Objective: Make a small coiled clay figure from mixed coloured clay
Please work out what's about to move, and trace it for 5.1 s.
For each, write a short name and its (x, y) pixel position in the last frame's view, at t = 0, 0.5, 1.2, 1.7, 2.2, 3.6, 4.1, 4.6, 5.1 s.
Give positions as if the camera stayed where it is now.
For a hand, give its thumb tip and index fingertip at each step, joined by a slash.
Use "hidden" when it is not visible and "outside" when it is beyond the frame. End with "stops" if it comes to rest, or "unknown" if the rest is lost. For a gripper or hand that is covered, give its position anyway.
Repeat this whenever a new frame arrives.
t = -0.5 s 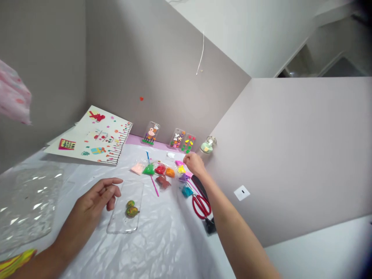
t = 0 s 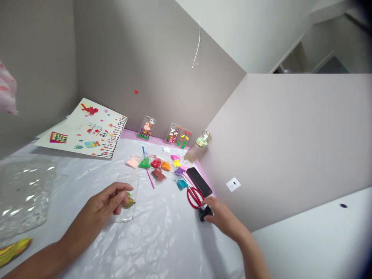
bag of black clay: (205, 213) (142, 213) (130, 197) (125, 200) (126, 194) (143, 196) (145, 197) (153, 193) hidden
left hand: (127, 191)/(130, 191) (138, 204)/(149, 203) (131, 201)/(135, 187) (119, 204)/(131, 192) (127, 198)/(125, 183) (128, 205)/(133, 208) (132, 206)/(135, 208) (129, 189)/(130, 193) (127, 190)/(133, 185)
right hand: (209, 216)/(200, 207) (148, 225)/(140, 212) (147, 192)/(143, 194) (135, 207)/(137, 204) (144, 198)/(141, 205) (136, 206)/(134, 217) (136, 207)/(134, 217) (163, 186)/(162, 193) (165, 197)/(161, 198)

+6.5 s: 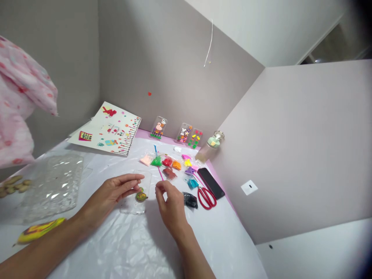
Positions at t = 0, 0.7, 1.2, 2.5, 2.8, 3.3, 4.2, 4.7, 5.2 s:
left hand: (141, 182)/(143, 176) (139, 180)/(140, 177) (138, 179)/(138, 176) (139, 181)/(143, 179) (137, 176)/(139, 175) (136, 174)/(131, 187) (138, 178)/(137, 175) (139, 182)/(138, 180) (141, 186)/(142, 183)
right hand: (159, 189)/(155, 190) (159, 190)/(153, 191) (159, 190)/(154, 191) (157, 192)/(152, 193) (156, 192)/(151, 193) (147, 194)/(149, 189) (140, 196)/(144, 190) (139, 197)/(143, 188) (140, 198)/(141, 190)

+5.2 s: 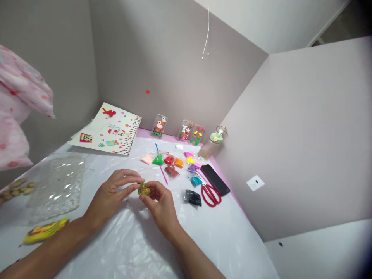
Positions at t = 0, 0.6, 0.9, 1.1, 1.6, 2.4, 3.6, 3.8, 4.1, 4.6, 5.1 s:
left hand: (141, 185)/(143, 182) (140, 186)/(146, 181) (141, 185)/(146, 181) (141, 185)/(146, 181) (142, 185)/(146, 173) (141, 181)/(143, 175) (136, 175)/(134, 183) (138, 177)/(138, 178) (141, 181)/(143, 178) (140, 179)/(140, 176) (144, 186)/(145, 181)
right hand: (141, 197)/(142, 189) (141, 197)/(142, 188) (141, 196)/(142, 188) (141, 196)/(142, 188) (142, 195)/(143, 188) (141, 197)/(142, 190) (142, 194)/(147, 184) (142, 195)/(146, 186) (141, 196)/(144, 188) (142, 194)/(146, 182) (142, 194)/(147, 182)

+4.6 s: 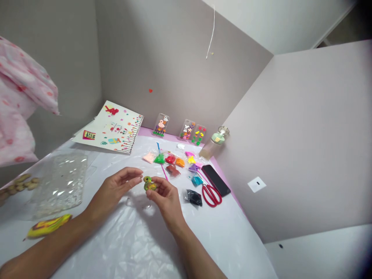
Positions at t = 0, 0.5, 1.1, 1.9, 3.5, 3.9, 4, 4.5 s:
green-yellow coiled clay figure: (149, 184) (149, 183) (147, 180) (144, 190) (147, 197) stops
bag of yellow clay: (191, 160) (191, 160) (191, 160) (191, 160) hidden (192, 158) (192, 159) (197, 151)
left hand: (142, 177)/(142, 174) (146, 184)/(147, 180) (145, 181)/(146, 176) (133, 169)/(131, 164) unknown
right hand: (144, 193)/(148, 181) (144, 192)/(149, 180) (151, 185)/(153, 182) (145, 192)/(145, 189) (185, 154)/(188, 155) (191, 153)/(193, 153) (191, 155)/(194, 153) (194, 147)/(195, 150)

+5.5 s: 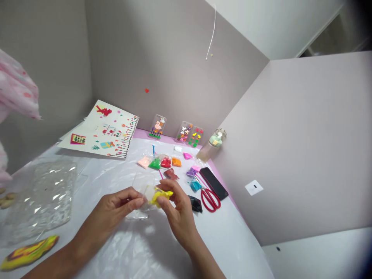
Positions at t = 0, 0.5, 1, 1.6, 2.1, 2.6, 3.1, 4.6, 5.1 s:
bag of yellow clay: (159, 197) (152, 193) (164, 192) (160, 192) (162, 193) (157, 199) (158, 200) hidden (187, 188)
left hand: (146, 198)/(141, 209) (141, 221)/(142, 222) (143, 216)/(147, 208) (145, 213)/(154, 207) (149, 210)/(148, 214) (140, 198)/(130, 206) (145, 207)/(149, 200) (141, 189)/(135, 192) (136, 184)/(140, 187)
right hand: (158, 194)/(159, 184) (144, 222)/(148, 225) (153, 214)/(146, 218) (152, 210)/(155, 215) (151, 213)/(150, 220) (159, 204)/(162, 197) (155, 200)/(159, 196) (171, 186)/(166, 182) (179, 180)/(176, 182)

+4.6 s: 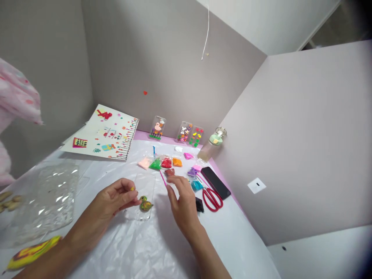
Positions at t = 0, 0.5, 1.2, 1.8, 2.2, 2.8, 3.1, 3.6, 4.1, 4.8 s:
green-yellow coiled clay figure: (145, 204) (145, 204) (145, 204) (147, 202) (151, 197) (152, 195) (150, 197) (148, 201) (148, 201) (151, 206)
left hand: (139, 189)/(134, 192) (135, 184)/(139, 187) (135, 186)/(130, 193) (133, 181)/(132, 180) (136, 186)/(132, 189) (139, 189)/(135, 192) (140, 189)/(134, 198) (142, 191)/(136, 203) (143, 191)/(136, 204) (146, 194)/(139, 206)
right hand: (171, 186)/(166, 182) (179, 180)/(175, 182) (149, 203)/(152, 192) (146, 209)/(147, 204) (142, 208)/(149, 193) (143, 205)/(147, 187) (142, 207)/(144, 188) (139, 211)/(139, 193) (139, 211)/(138, 194) (148, 201)/(144, 195)

